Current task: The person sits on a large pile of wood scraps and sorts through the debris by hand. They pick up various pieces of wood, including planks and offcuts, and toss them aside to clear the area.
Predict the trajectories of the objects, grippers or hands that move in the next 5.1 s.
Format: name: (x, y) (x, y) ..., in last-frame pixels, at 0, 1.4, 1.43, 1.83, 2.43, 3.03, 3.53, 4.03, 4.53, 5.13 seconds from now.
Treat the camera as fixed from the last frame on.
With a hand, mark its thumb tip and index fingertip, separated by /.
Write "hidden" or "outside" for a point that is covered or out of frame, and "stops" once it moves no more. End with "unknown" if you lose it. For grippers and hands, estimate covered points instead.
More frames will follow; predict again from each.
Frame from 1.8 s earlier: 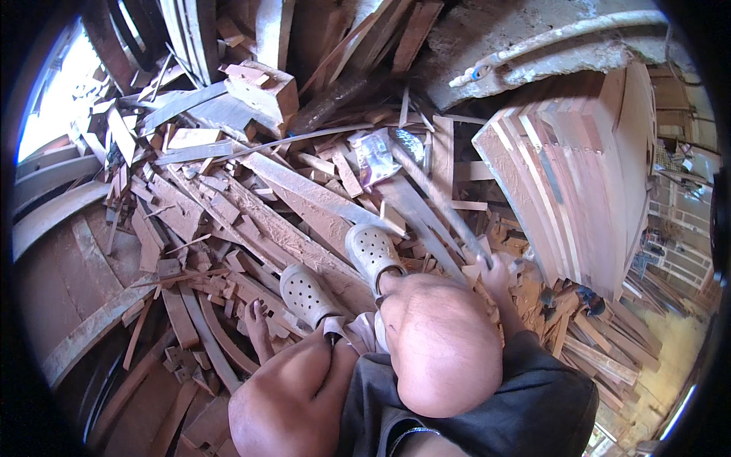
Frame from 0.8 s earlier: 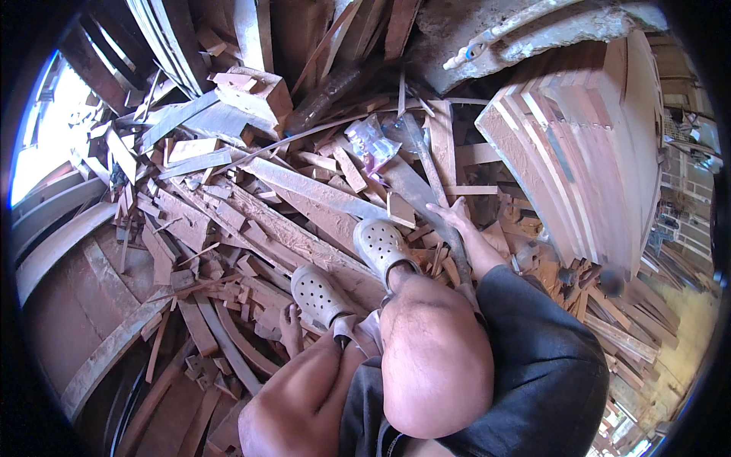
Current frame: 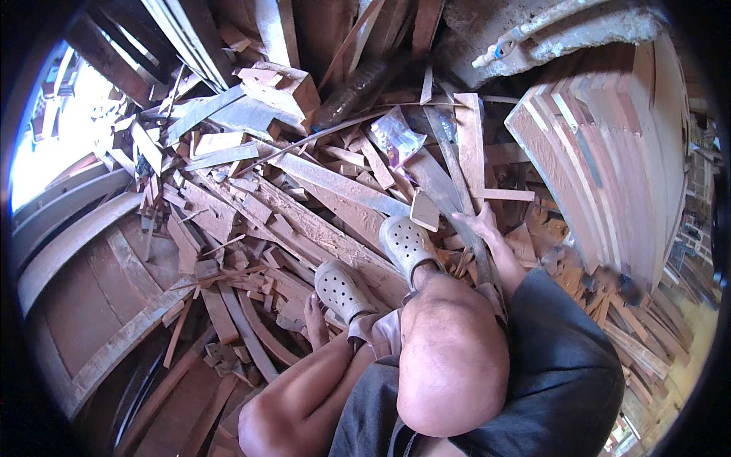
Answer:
bundle of grey wooden planks: (448, 183) (457, 166) (457, 165) (437, 167) (409, 159) (417, 169) (407, 166) (390, 170) (390, 164) (429, 164)
left hand: (312, 296)/(319, 292) (304, 293)/(311, 289) (304, 293)/(311, 289) (361, 338)/(364, 335) (304, 289)/(308, 286) (307, 288)/(312, 285) (311, 297)/(316, 293) (313, 292)/(319, 288) (304, 293)/(308, 288) (294, 281)/(298, 274)
right hand: (456, 218)/(487, 202) (474, 223)/(496, 198) (476, 223)/(497, 198) (478, 251)/(505, 214) (447, 210)/(467, 175) (443, 203)/(458, 191) (429, 197)/(447, 190) (413, 194)/(431, 188) (422, 186)/(434, 173) (462, 200)/(471, 182)

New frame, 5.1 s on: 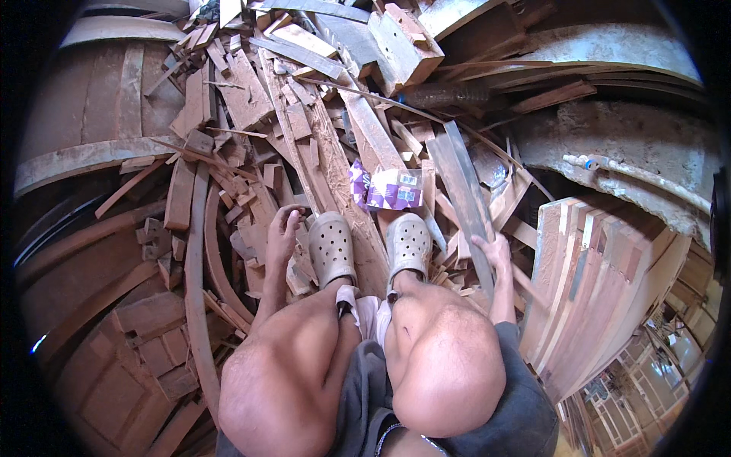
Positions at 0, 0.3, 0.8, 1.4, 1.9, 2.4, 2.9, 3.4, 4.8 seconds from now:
bundle of grey wooden planks: (466, 194) (486, 222) (535, 292) (643, 347) (653, 279) (351, 5) hidden hidden hidden
left hand: (295, 212)/(301, 208) (311, 205)/(316, 201) (313, 181)/(316, 179) (320, 173)/(325, 172) (319, 177)/(324, 174) (256, 271)/(258, 267) (275, 274)/(280, 270) (268, 258)/(265, 257) (286, 235)/(292, 232)
right hand: (474, 239)/(487, 231) (488, 272)/(502, 262) (528, 345)/(546, 338) (621, 411)/(632, 404) (602, 307)/(616, 307) (359, 63)/(371, 54) unknown

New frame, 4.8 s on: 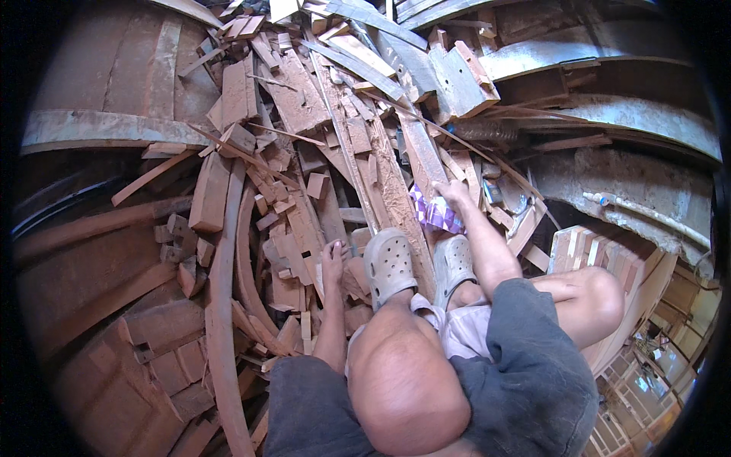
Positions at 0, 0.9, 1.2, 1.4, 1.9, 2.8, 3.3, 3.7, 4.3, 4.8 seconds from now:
long pale plank with reddish board: (426, 158) (457, 191) (445, 185) (446, 182) (451, 180) (452, 191) (452, 182) (466, 174) (474, 169) (500, 193)
left hand: (336, 243)/(340, 240) (350, 119)/(352, 117) (266, 174)/(274, 172) (256, 195)/(266, 192) (305, 202)/(313, 200) (307, 196)/(316, 196) (286, 191)/(298, 189) (271, 164)/(286, 160) (302, 54)/(317, 54) (245, 62)/(261, 74)
right hand: (436, 184)/(450, 180) (478, 221)/(487, 216) (439, 212)/(468, 208) (440, 213)/(459, 214) (456, 202)/(464, 213) (449, 201)/(453, 216) (452, 200)/(457, 213) (480, 195)/(484, 213) (511, 231)/(512, 250) (521, 226)/(523, 243)

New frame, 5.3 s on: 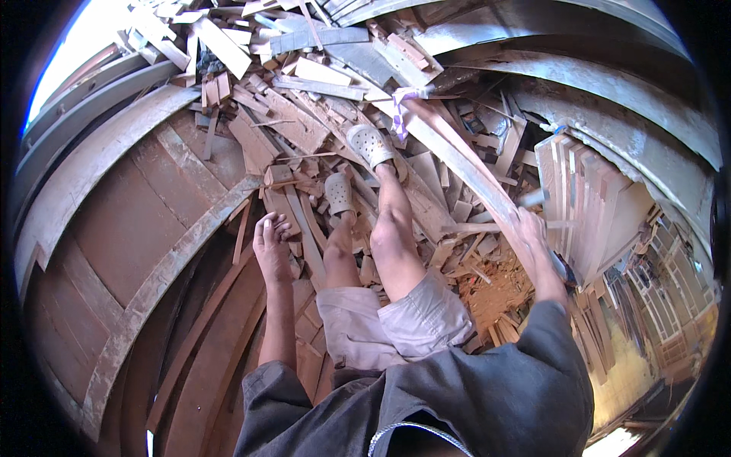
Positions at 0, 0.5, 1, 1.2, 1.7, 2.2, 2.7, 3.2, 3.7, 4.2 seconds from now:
long pale plank with reddish board: (468, 169) (480, 214) (412, 216) (383, 194) (67, 131) hidden hidden hidden hidden hidden
left hand: (266, 221)/(274, 214) (292, 260)/(299, 255) (294, 293)/(300, 290) (287, 292)/(293, 288) (267, 336)/(271, 329) (309, 315)/(312, 309) (267, 286)/(271, 289) (313, 261)/(308, 250) (397, 213)/(388, 203) (276, 230)/(274, 232)
right hand: (513, 213)/(520, 216) (554, 346)/(560, 349) (518, 387)/(531, 380) (497, 368)/(508, 365) unknown

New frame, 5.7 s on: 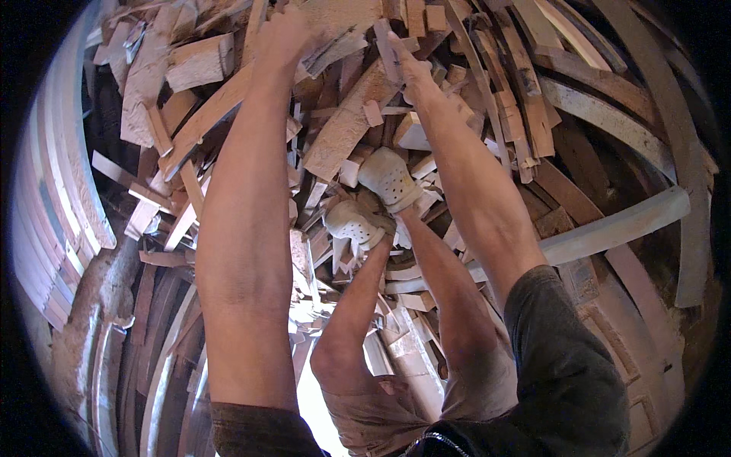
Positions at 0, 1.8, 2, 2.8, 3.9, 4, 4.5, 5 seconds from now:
wide board with short offcuts: (337, 23) (287, 364) (308, 376) (374, 452) hidden hidden hidden hidden
left hand: (314, 28)/(289, 20) outside outside/(413, 450) (423, 456)/(425, 444) (380, 394)/(374, 382) (359, 403)/(358, 394) (338, 414)/(332, 395) (316, 415)/(316, 396)
right hand: (391, 38)/(407, 60) (377, 337)/(353, 325) (372, 346)/(368, 333) outside/(360, 448) (423, 319)/(426, 277) (424, 367)/(431, 333) (525, 307)/(534, 276) (551, 282)/(550, 270)

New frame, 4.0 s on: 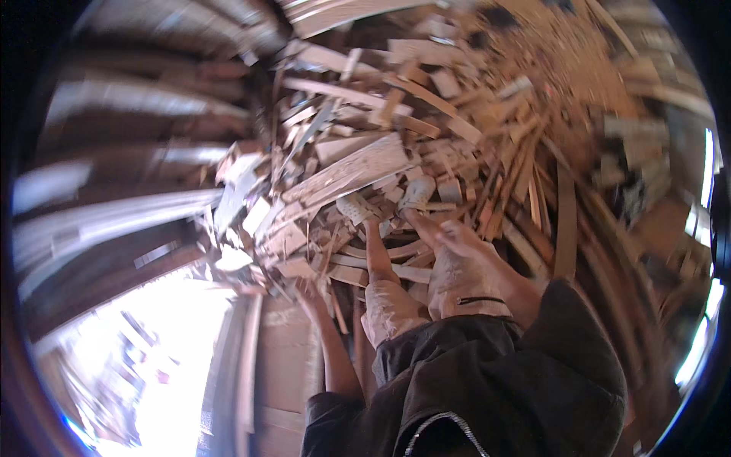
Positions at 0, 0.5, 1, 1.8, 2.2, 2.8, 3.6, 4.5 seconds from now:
stack of brown planks: hidden hidden (526, 195) (526, 195) (526, 195) (526, 195) (507, 189) (519, 175)
left hand: (315, 282)/(311, 280) (362, 243)/(355, 235) (372, 222)/(360, 221) (449, 172)/(436, 169) (461, 154)/(452, 152) (492, 160)/(481, 160) (503, 189)/(493, 193) (515, 174)/(508, 178)
right hand: (442, 234)/(445, 228) (479, 245)/(480, 245) (477, 266)/(472, 273) (489, 251)/(483, 255) (505, 236)/(498, 239) (541, 225)/(537, 232) (514, 195)/(506, 201) (518, 186)/(510, 180)

